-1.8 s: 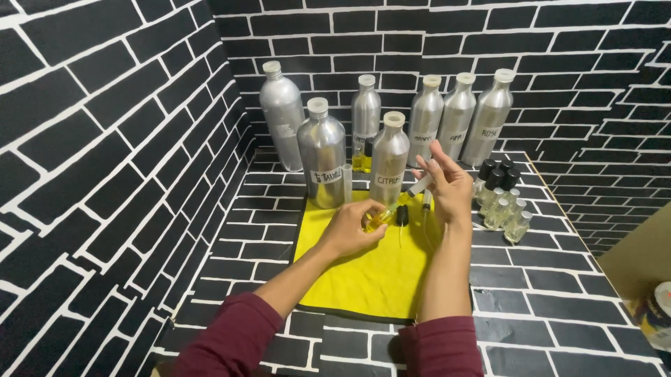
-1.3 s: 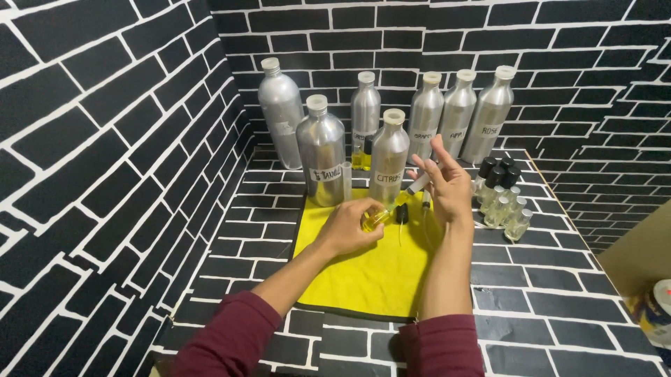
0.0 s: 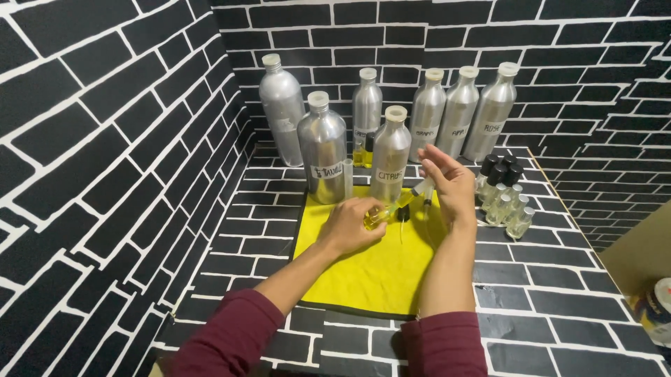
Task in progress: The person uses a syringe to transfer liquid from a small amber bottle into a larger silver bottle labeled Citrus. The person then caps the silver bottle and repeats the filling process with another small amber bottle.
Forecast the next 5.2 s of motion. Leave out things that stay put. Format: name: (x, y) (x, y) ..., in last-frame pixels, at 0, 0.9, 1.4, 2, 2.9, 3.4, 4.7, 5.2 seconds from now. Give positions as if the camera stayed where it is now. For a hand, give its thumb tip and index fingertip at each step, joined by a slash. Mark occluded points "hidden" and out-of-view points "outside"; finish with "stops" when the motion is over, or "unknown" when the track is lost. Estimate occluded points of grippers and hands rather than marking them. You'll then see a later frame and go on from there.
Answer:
right hand: (423, 162)/(429, 144) (422, 163)/(437, 140) (421, 163)/(440, 138) (427, 159)/(437, 139) (470, 152)/(450, 146) (466, 152)/(451, 140) (467, 153)/(451, 138) (427, 161)/(432, 156)

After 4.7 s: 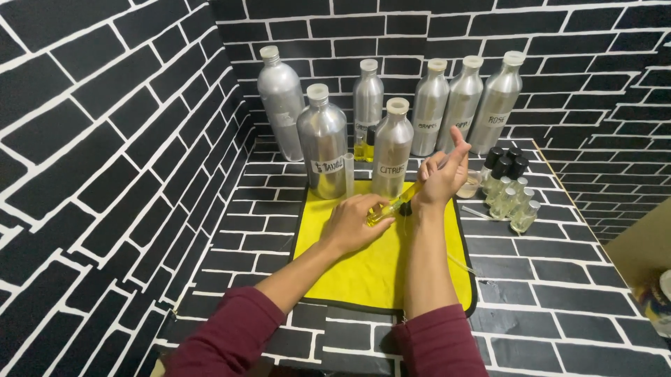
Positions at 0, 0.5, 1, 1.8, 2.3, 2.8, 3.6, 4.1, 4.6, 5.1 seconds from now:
left hand: (393, 222)/(389, 206) (390, 217)/(388, 202) (388, 217)/(384, 201) (386, 219)/(382, 204) (385, 216)/(381, 203) (384, 215)/(378, 201) stops
right hand: (471, 146)/(454, 130) (429, 155)/(434, 150) (429, 151)/(446, 129) (423, 155)/(445, 133) (423, 154)/(446, 132) (425, 157)/(449, 130) (423, 159)/(453, 127) (421, 163)/(456, 125) stops

